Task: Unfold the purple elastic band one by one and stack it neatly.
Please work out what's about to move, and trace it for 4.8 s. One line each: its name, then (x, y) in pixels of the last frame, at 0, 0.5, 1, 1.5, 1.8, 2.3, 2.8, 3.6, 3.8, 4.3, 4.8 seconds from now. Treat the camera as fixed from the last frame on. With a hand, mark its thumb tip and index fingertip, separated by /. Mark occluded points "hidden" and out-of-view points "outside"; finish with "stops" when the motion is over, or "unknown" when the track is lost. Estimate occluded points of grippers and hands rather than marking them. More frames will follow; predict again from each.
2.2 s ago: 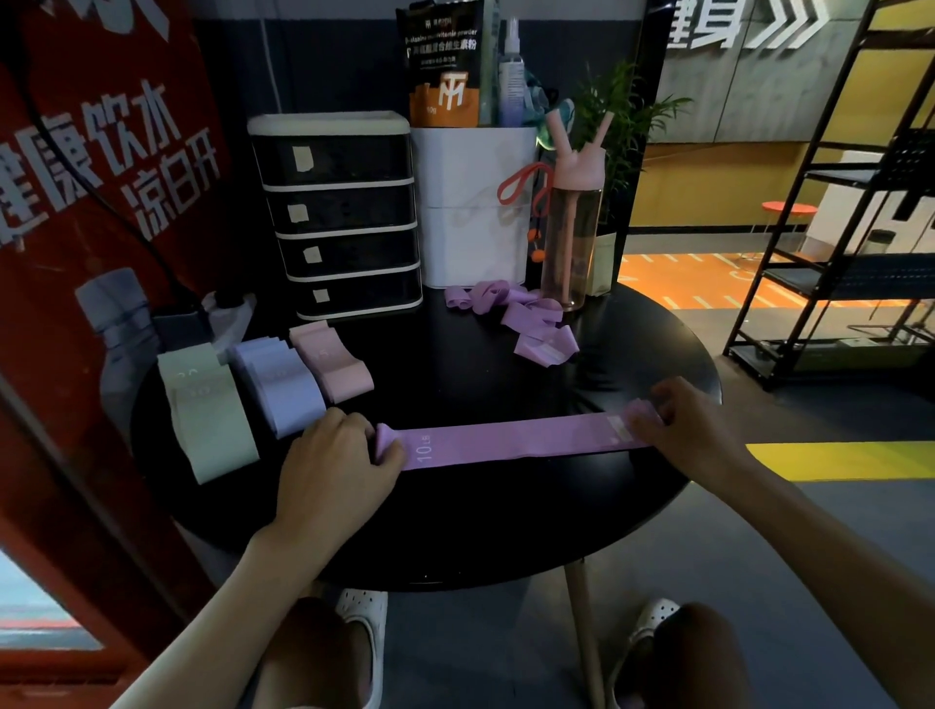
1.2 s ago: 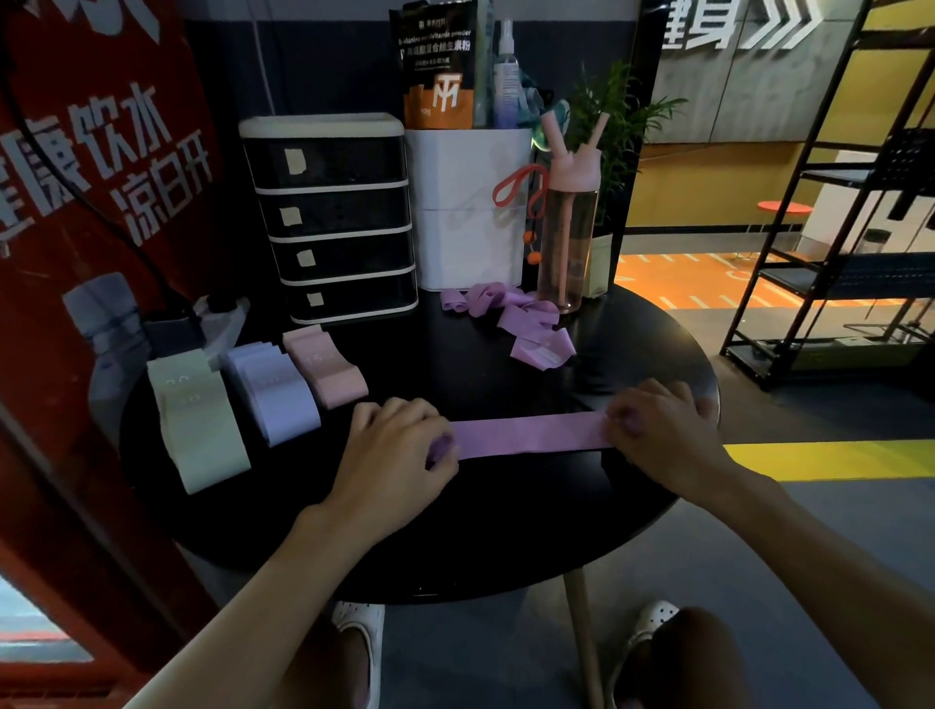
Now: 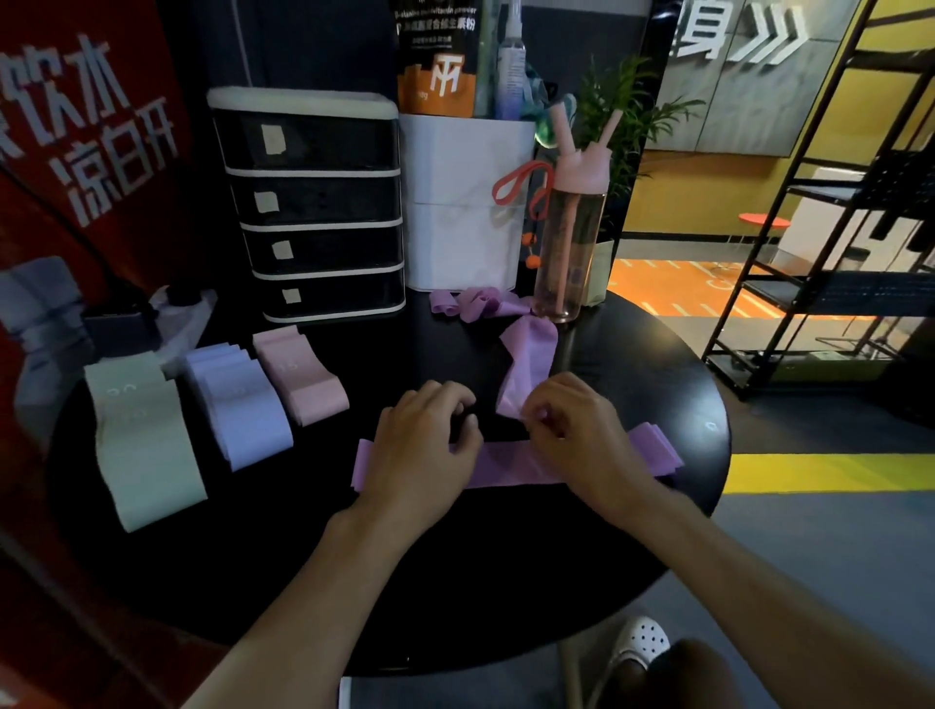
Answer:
purple elastic band: (526, 363) (518, 388) (517, 388) (523, 346) (538, 301) (500, 317) (545, 336) (526, 331) (538, 369) (519, 450) (515, 461)
left hand: (471, 420)/(473, 407) (516, 466)/(512, 423) (505, 425)/(514, 428) (511, 261)/(529, 252) (523, 166)/(535, 150) (510, 103)/(521, 169) (521, 171)/(535, 184) (501, 338)/(516, 330) (478, 377)/(486, 362) (388, 434)/(382, 421) (392, 450)/(396, 435)
right hand: (536, 421)/(527, 428) (533, 445)/(520, 439) (533, 447)/(541, 406) (558, 277)/(563, 269) (583, 159)/(581, 176) (564, 126)/(551, 129) (556, 135)/(562, 140) (693, 238)/(692, 201) (696, 294)/(698, 266) (658, 406)/(671, 399) (645, 432)/(659, 426)

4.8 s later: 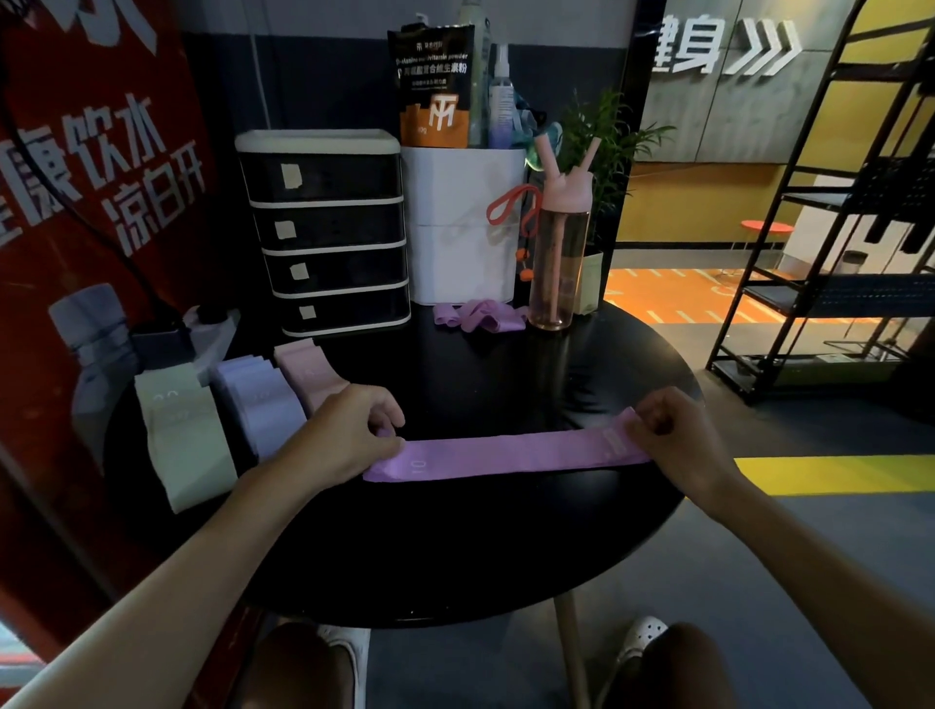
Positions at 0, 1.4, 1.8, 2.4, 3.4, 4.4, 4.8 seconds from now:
purple elastic band: (466, 314) (466, 314) (446, 305) (445, 307) (468, 322) (493, 286) (488, 287)
left hand: (399, 444)/(402, 431) (485, 386)/(466, 367) (482, 382)/(464, 363) (482, 380)/(463, 361) (466, 309)/(472, 317) (480, 230)/(472, 232) (470, 223)/(469, 217)
right hand: (627, 426)/(638, 419) (526, 351)/(528, 343) (447, 314)/(455, 297) (457, 304)/(453, 310) (502, 308)/(491, 297) (534, 213)/(524, 184) (551, 208)/(548, 174)

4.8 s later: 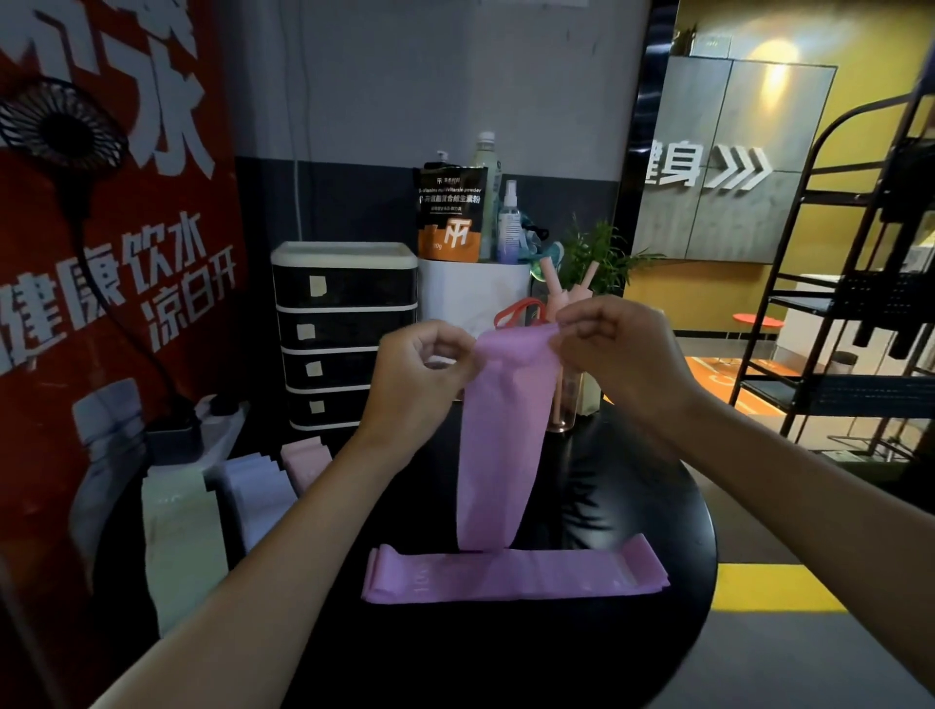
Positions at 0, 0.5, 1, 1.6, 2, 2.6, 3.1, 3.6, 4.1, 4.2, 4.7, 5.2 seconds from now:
purple elastic band: (501, 434) (467, 412) (519, 451) (497, 437) (471, 438) (492, 435) (487, 422) (473, 436) (484, 489) (489, 504) (448, 573) (443, 574)
left hand: (483, 355)/(482, 352) (457, 340)/(462, 333) (524, 351)/(518, 331) (480, 326)/(492, 297) (461, 319)/(473, 304) (475, 320)/(479, 307) (471, 289)/(464, 270) (404, 302)/(394, 291) (363, 382)/(355, 377) (364, 406)/(356, 398) (371, 470)/(371, 459) (369, 475)/(367, 466)
right hand: (557, 345)/(554, 320) (562, 343)/(552, 339) (532, 332)/(528, 327) (536, 301)/(501, 333) (512, 337)/(505, 346) (495, 346)/(490, 346) (475, 400)/(477, 363) (518, 497)/(490, 486) (592, 534)/(573, 510) (610, 528)/(592, 509) (584, 558)/(588, 549) (557, 555)/(554, 527)

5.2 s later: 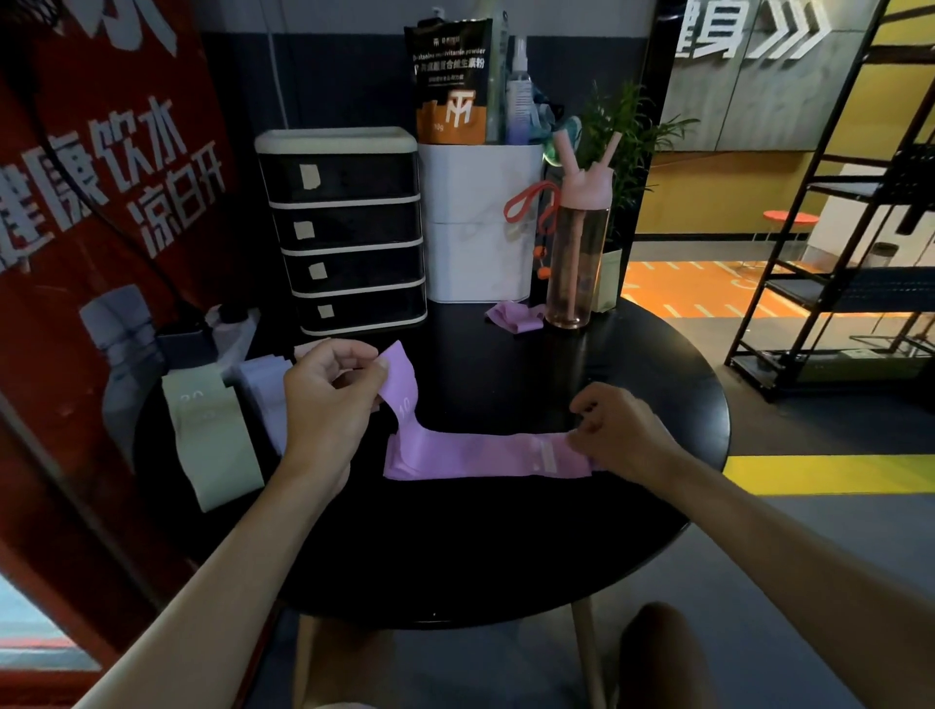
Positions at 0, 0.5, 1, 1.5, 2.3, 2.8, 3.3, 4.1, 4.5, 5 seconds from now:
purple elastic band: (460, 455) (529, 439) (527, 452) (529, 453) (539, 462) stops
purple elastic band: (514, 317) (514, 317) (514, 317) (514, 317) (514, 317) (508, 311) (503, 315) (494, 353) (499, 356) (491, 314)
left hand: (380, 363)/(377, 354) (388, 423)/(387, 419) (402, 448)/(402, 431) (438, 476)/(444, 458) (512, 385)/(498, 375) (504, 386)/(485, 366) (500, 385)/(484, 369) (487, 372)/(477, 360) (485, 370)/(490, 366) (476, 297)/(488, 288)
right hand: (571, 436)/(568, 411) (657, 414)/(665, 385) (642, 429)/(647, 404) (639, 466)/(628, 439) (574, 373)/(578, 365) (522, 331)/(522, 316) (508, 343)/(506, 357) (499, 390)/(505, 384) (509, 386)/(513, 372) (514, 311)/(511, 316)

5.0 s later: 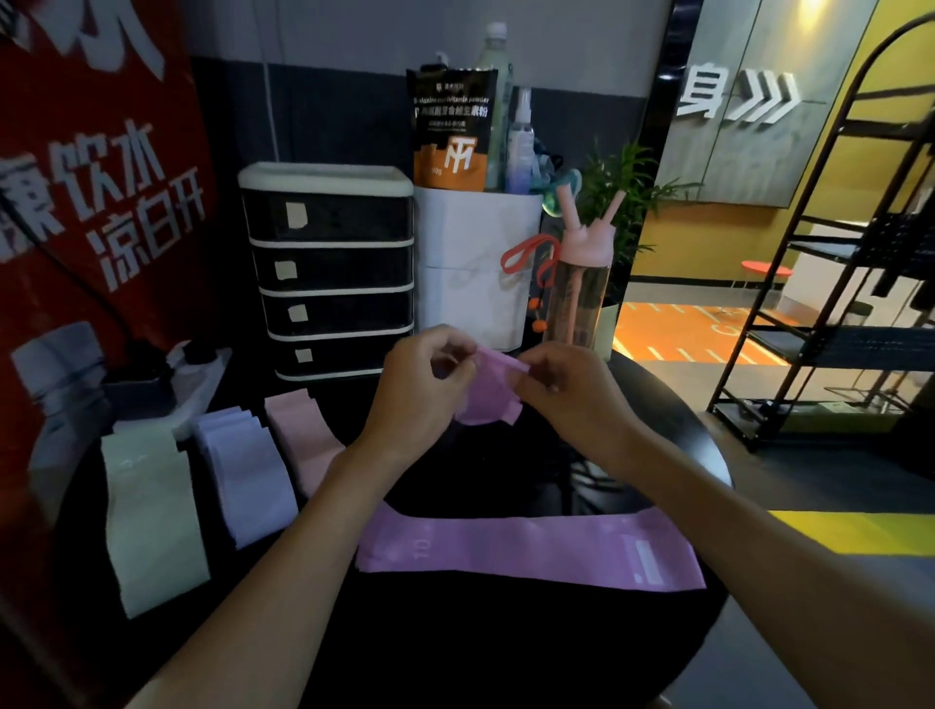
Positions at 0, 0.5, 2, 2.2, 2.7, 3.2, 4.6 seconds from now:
purple elastic band: (489, 389) (480, 396) (481, 343) (534, 389) (504, 441) (529, 415) (516, 398)
left hand: (471, 361)/(486, 356) (467, 266)/(464, 251) (451, 263)/(458, 287) (428, 262)/(442, 274) (398, 252)/(415, 266) (397, 265)/(410, 273) (481, 274)/(484, 262)
right hand: (513, 378)/(509, 385) (514, 335)/(508, 323) (534, 289)/(529, 316) (557, 284)/(553, 289) (529, 324)/(530, 323) (546, 298)/(525, 279) (538, 265)/(537, 271)

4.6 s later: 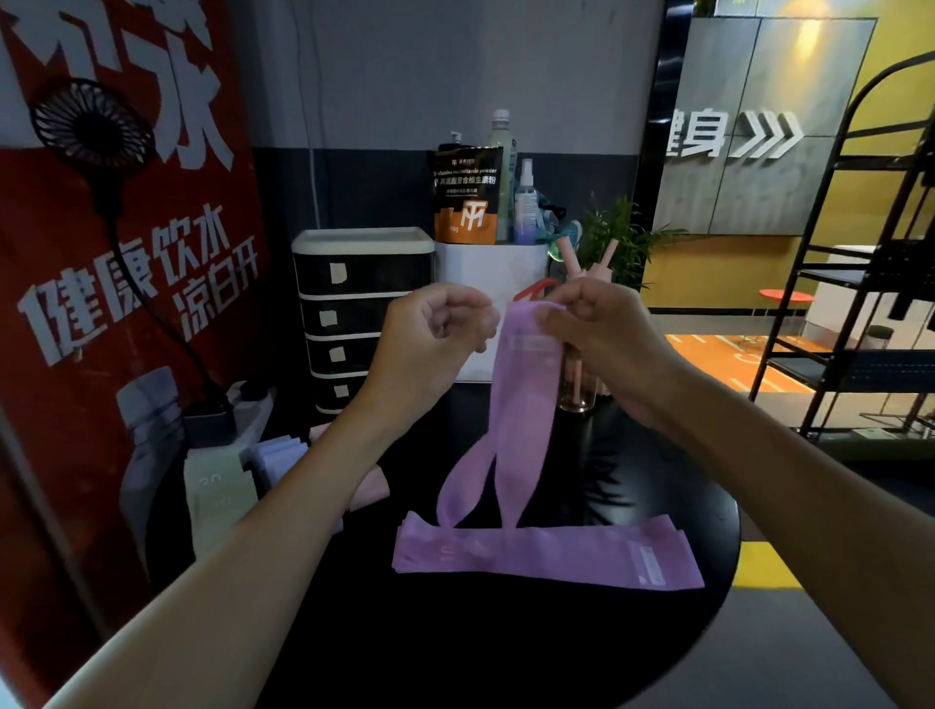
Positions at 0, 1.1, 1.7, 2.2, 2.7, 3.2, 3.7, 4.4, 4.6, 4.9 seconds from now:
purple elastic band: (522, 417) (581, 536) (589, 527) (586, 501) (564, 450) (552, 481) (544, 553) (556, 555) stops
left hand: (490, 321)/(492, 311) (515, 512)/(540, 506) (475, 485)/(489, 494) (475, 449)/(487, 443) (432, 432)/(429, 420) (420, 444)/(422, 433) (407, 522)/(418, 515) (472, 574)/(484, 530) (469, 570)/(473, 539) (467, 569)/(470, 540)
right hand: (535, 312)/(534, 316) (644, 461)/(640, 438) (696, 471)/(699, 449) (702, 474)/(700, 451) (696, 473)/(688, 450) (695, 469)/(689, 451) (686, 537)/(680, 535) (665, 591)/(642, 538) (662, 572)/(640, 525) (663, 561)/(639, 517)

